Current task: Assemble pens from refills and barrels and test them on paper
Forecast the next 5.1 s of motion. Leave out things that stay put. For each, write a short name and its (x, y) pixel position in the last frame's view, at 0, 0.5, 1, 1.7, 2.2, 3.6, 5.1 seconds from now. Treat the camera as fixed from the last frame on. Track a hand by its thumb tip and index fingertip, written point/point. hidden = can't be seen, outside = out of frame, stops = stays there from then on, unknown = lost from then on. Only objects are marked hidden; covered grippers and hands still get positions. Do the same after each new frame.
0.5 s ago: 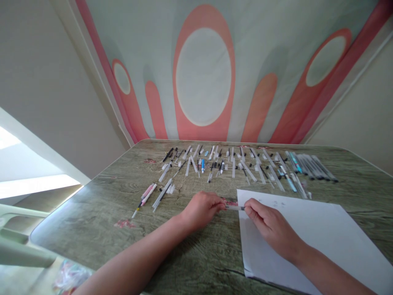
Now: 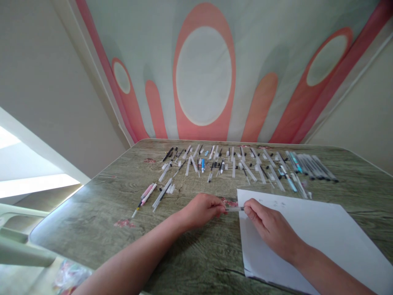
clear pen with black end: (231, 209) (232, 207) (245, 216) (297, 193) (302, 196) (291, 204) (300, 204)
left hand: (224, 210)/(225, 216) (226, 207)/(228, 210) (237, 216)/(237, 221) (244, 234)/(248, 220) (251, 258)/(252, 232) (252, 256)/(256, 231) (218, 198)/(220, 196)
right hand: (247, 210)/(248, 217) (248, 208)/(252, 220) (241, 222)/(233, 207) (272, 189)/(275, 189) (274, 194)/(273, 198) (270, 202)/(270, 206) (274, 202)/(272, 203)

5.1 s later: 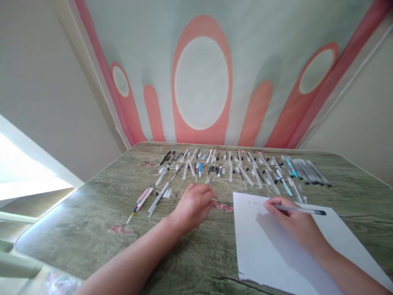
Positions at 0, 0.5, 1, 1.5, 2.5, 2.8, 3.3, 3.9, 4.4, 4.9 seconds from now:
clear pen with black end: (295, 209) (294, 210) (293, 210) (293, 212) (291, 212) (290, 211) (294, 210) (251, 212) (249, 224) (250, 224)
left hand: (214, 203)/(216, 201) (166, 192)/(167, 191) (169, 194)/(168, 193) (163, 190)/(162, 190) (160, 196)/(164, 195) (161, 196)/(163, 195) (188, 187)/(187, 186) (223, 209)/(218, 200) (226, 212)/(220, 205) (228, 216)/(222, 209)
right hand: (270, 207)/(268, 208) (269, 207)/(267, 204) (269, 207)/(267, 204) (269, 208)/(267, 205) (268, 209)/(266, 206) (268, 209)/(266, 206) (272, 207)/(266, 200) (265, 225)/(245, 198) (248, 229)/(240, 218) (249, 229)/(239, 218)

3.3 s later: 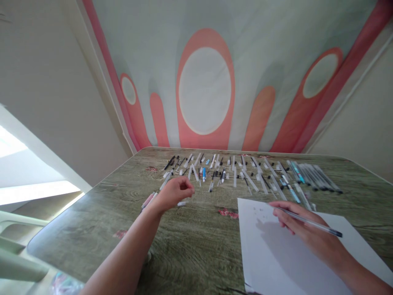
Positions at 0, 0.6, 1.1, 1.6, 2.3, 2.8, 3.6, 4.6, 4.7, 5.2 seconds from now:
clear pen with black end: (305, 220) (258, 220) (256, 233) (257, 233) (257, 233) (255, 237) (253, 231) stops
left hand: (193, 192)/(192, 192) (228, 216)/(223, 207) (231, 220)/(225, 212) (234, 224)/(228, 216) (235, 223)/(228, 215) (227, 224)/(231, 226) (228, 222)/(231, 221) (229, 222)/(231, 225) (229, 222)/(231, 224) (232, 218)/(231, 224)
right hand: (280, 215)/(274, 207) (273, 234)/(251, 205) (255, 238)/(246, 226) (256, 238)/(246, 226) (257, 238)/(245, 226) (257, 239)/(244, 229) (255, 236)/(244, 227) stops

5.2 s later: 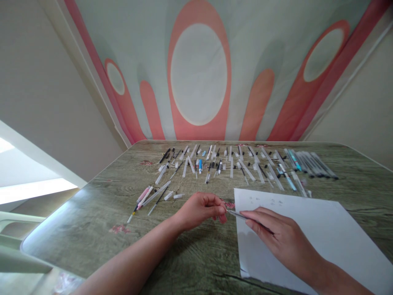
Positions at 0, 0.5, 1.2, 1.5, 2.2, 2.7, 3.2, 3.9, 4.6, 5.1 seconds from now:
clear pen with black end: (247, 220) (247, 220) (249, 217) (248, 217) (241, 219) (242, 220) (240, 231) (236, 207) (235, 209) (235, 211)
translucent pen cap: (177, 196) (177, 196) (190, 191) (213, 202) (216, 211) (221, 211) (233, 206) (228, 182) (228, 182) (229, 185)
left hand: (227, 209)/(226, 214) (229, 210)/(227, 215) (190, 193)/(191, 193) (213, 205)/(214, 205) (216, 212)/(219, 212) (220, 211)/(222, 210) (233, 188)/(236, 197) (229, 171)/(235, 183) (230, 172)/(235, 186) (231, 175)/(234, 188)
right hand: (251, 224)/(240, 216) (251, 225)/(240, 218) (249, 222)/(243, 216) (250, 224)/(242, 214) (248, 224)/(239, 217) (246, 224)/(238, 219) (236, 221)/(233, 233) (238, 222)/(243, 235) (237, 223)/(244, 236) (238, 224)/(245, 238)

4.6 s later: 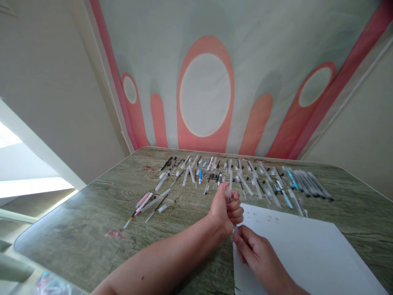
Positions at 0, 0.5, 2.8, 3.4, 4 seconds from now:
clear pen barrel: (157, 199) (157, 199) (161, 200) (211, 215) (220, 214)
thin black ink refill: (157, 208) (157, 208) hidden hidden (214, 232)
left hand: (230, 184)/(234, 199) (231, 188)/(233, 200) (162, 208)/(162, 202) (208, 224)/(207, 219) (214, 228)/(216, 216)

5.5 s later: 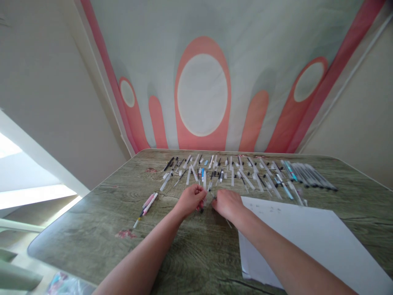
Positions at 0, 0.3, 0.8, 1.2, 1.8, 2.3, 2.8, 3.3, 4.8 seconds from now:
clear pen barrel: (204, 187) (201, 185) (207, 189) (209, 190) (220, 200) (217, 198) (216, 196) (218, 199) (208, 190)
thin black ink refill: (225, 217) (229, 200) (238, 209) (232, 207) (225, 205) (218, 199) (217, 197) (219, 200) (208, 190)
translucent pen cap: hidden (230, 216) (230, 216) (230, 216) (230, 216) (230, 216) (230, 216) (230, 216) (232, 206)
left hand: (207, 192)/(205, 194) (207, 188)/(206, 190) (212, 191)/(210, 192) (214, 192)/(212, 193) (226, 203)/(223, 202) (223, 200)/(221, 200) (220, 198)/(217, 197) (223, 200)/(220, 200) (212, 191)/(210, 190)
right hand: (216, 201)/(218, 201) (224, 195)/(224, 200) (238, 208)/(235, 209) (238, 209)/(236, 210) (238, 207)/(236, 211) (243, 206)/(239, 203) (239, 211)/(237, 214) (237, 213)/(236, 218) (236, 210)/(235, 209)

